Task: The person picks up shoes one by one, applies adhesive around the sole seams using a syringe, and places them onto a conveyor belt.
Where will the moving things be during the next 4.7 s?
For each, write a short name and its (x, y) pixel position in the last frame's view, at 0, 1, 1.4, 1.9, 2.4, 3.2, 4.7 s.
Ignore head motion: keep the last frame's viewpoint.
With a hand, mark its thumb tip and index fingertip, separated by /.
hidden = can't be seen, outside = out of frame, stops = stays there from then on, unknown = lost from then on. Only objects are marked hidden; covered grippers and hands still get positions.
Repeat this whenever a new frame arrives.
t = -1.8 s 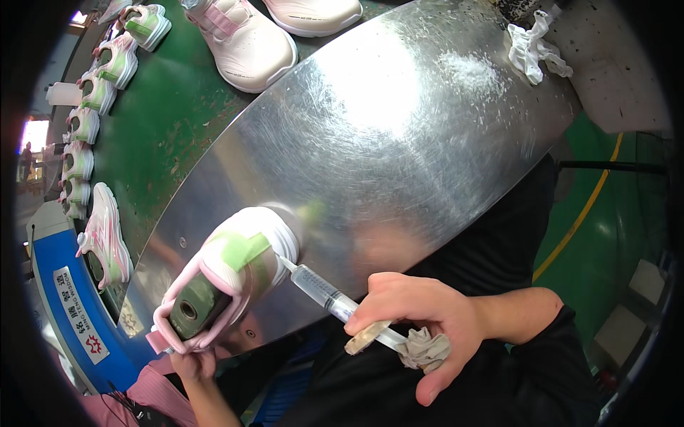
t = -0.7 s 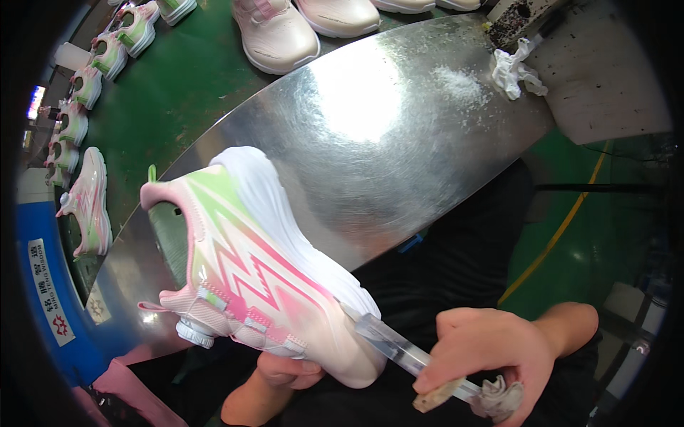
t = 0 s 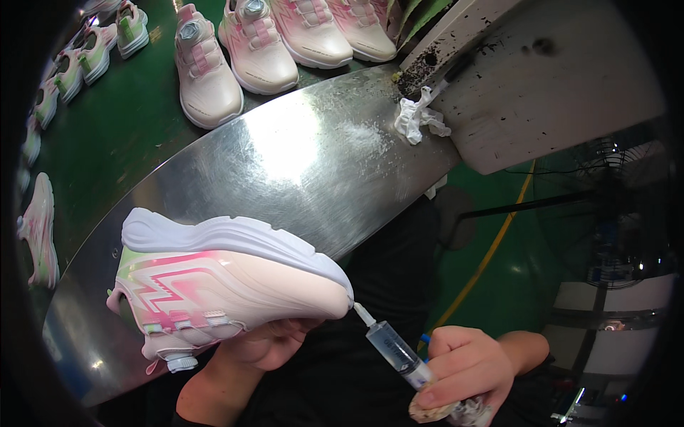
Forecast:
clear adhesive syringe: (400, 355) (364, 353) (361, 349) (412, 292) (430, 284) (409, 357) (386, 193)
pink and green sneaker: (222, 283) (206, 262) (209, 259) (210, 287) (266, 297) (262, 292) (174, 70)
left hand: (296, 332)/(289, 251) (265, 310)/(292, 274) (269, 305)/(295, 268) (268, 332)/(278, 269) (272, 333)/(280, 294) (271, 333)/(286, 284) (44, 276)/(39, 268)
right hand: outside/(421, 404) (355, 408)/(349, 393) (354, 403)/(350, 389) (393, 380)/(406, 327) (482, 364)/(446, 298) (515, 407)/(454, 378) (378, 264)/(378, 202)

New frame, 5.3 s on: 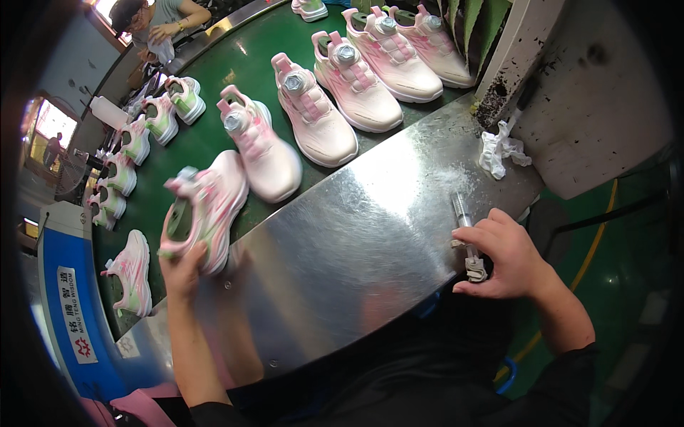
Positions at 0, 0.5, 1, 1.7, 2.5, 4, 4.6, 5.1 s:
clear adhesive syringe: (466, 227) (470, 222) (492, 245) (390, 339) (309, 363) (374, 332) (394, 341) (391, 334)
pink and green sneaker: (262, 147) (292, 132) stops
pink and green sneaker: (208, 208) (213, 270) (255, 270) (249, 335) (250, 348) (259, 289) (276, 290) (278, 299)
left hand: (195, 244)/(173, 214) (212, 318)/(173, 285) (219, 222)/(224, 227) (262, 331)/(230, 255) (279, 356)/(230, 290) (191, 278)/(217, 248) (197, 260)/(222, 239) (198, 282)/(212, 266)
right hand: (460, 283)/(460, 236) (462, 275)/(463, 226) (495, 310)/(495, 246) (589, 410)/(443, 375) outside/(338, 392) (479, 387)/(393, 347) (485, 390)/(415, 354) (467, 390)/(406, 346)

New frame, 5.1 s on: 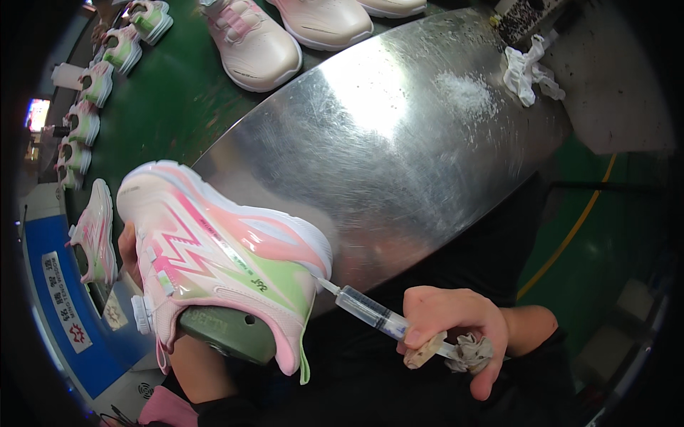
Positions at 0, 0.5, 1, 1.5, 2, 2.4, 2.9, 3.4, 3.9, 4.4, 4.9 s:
clear adhesive syringe: (383, 318) (344, 302) (341, 320) (343, 349) (415, 403) (476, 405) (480, 391) (454, 371) (452, 358) (491, 374) (497, 242)
pink and green sneaker: (222, 262) (217, 273) (230, 294) (259, 299) (268, 300) (289, 305) (305, 290) (300, 265) (298, 256) (291, 263) (284, 305)
left hand: (142, 242)/(156, 218) (170, 310)/(159, 286) (210, 358)/(195, 322) (277, 392)/(276, 334) (321, 386)/(333, 315) (371, 361)/(380, 287) (382, 339)/(382, 242) (358, 322)/(398, 270) (360, 318)/(407, 275) (361, 331)/(392, 281) (314, 333)/(358, 304)
right hand: (483, 403)/(406, 339) (413, 406)/(357, 328) (400, 417)/(350, 343) outside/(356, 380) outside unknown

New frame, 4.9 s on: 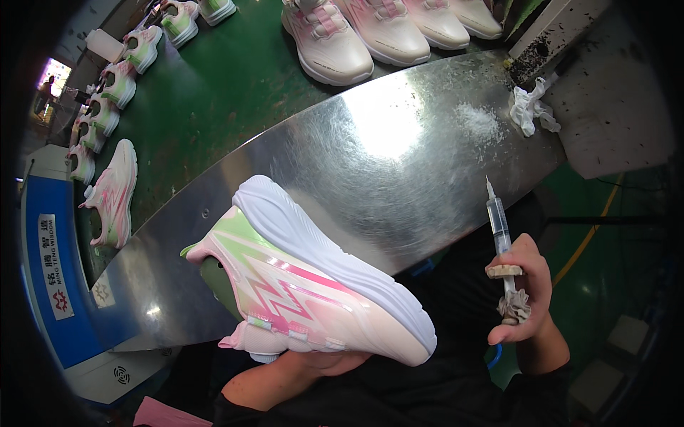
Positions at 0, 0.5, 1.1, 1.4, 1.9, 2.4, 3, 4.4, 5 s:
clear adhesive syringe: (500, 237) (494, 205) (497, 207) (391, 318) (363, 304) (337, 295) (326, 297) (462, 350) (518, 158)
left hand: (334, 314)/(376, 291) (333, 320)/(372, 293) (339, 317)/(371, 289) (341, 318)/(372, 291) (344, 325)/(374, 295) stops
right hand: (477, 346)/(503, 260) (486, 298)/(498, 213) (527, 317)/(505, 210) (562, 391)/(423, 332) (520, 417)/(385, 328) outside/(350, 321) outside/(334, 325) unknown

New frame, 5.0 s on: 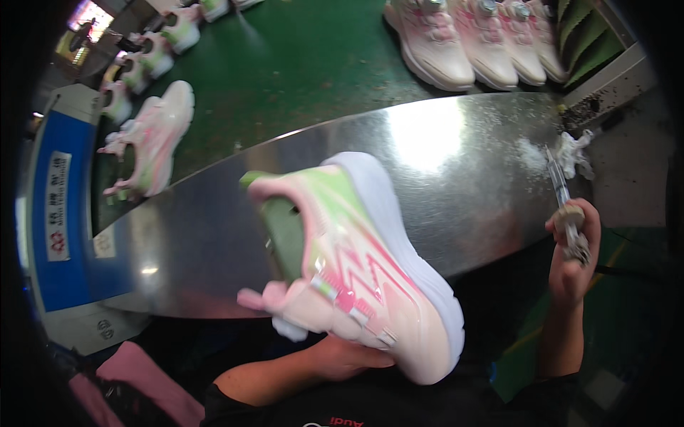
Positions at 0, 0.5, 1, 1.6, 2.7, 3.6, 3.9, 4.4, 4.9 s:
clear adhesive syringe: (562, 194) (522, 176) (526, 176) (525, 178) (536, 223) (519, 309) (507, 310) (510, 288) (487, 242)
pink and green sneaker: hidden (344, 87) (389, 28) stops
pink and green sneaker: (155, 142) (155, 142) (151, 141) (165, 134) (320, 181) (355, 275) (351, 279) (347, 258) (343, 218)
right hand: (573, 276)/(570, 197) (496, 232)/(520, 183) (495, 235)/(521, 186) (491, 230)/(517, 186) (522, 285)/(530, 210) unknown

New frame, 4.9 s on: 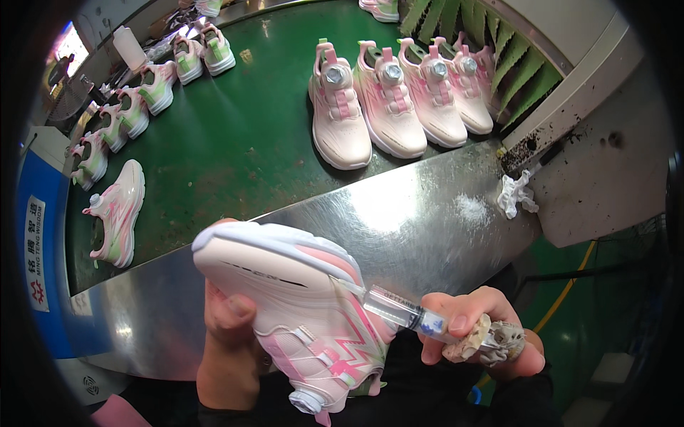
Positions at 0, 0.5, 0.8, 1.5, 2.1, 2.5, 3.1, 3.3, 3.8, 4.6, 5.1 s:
clear adhesive syringe: (411, 317) (403, 321) (412, 335) (421, 354) (412, 340) (393, 338) (394, 352) (397, 367) (454, 400) (487, 389) (465, 385)
pink and green sneaker: (301, 306) (299, 293) (295, 287) (288, 293) (256, 304) (236, 316) (287, 337) (299, 338) (325, 334) (371, 322) (378, 301)
left hand: (245, 301)/(274, 221) (218, 263)/(269, 209) (204, 244)/(248, 212) (207, 223)/(247, 206) (178, 267)/(208, 261) (179, 345)/(179, 321) (283, 417)/(279, 373) (307, 419)/(310, 372) (369, 391)/(379, 351) (421, 365)/(421, 301) (412, 344)/(424, 324)
right hand: (547, 356)/(455, 326) (513, 368)/(431, 331) (511, 383)/(435, 351) (503, 396)/(444, 366) (472, 400)/(427, 354) (440, 410)/(404, 355) outside/(403, 369) outside/(407, 384) outside/(474, 420) outside/(494, 419) outside/(456, 413)

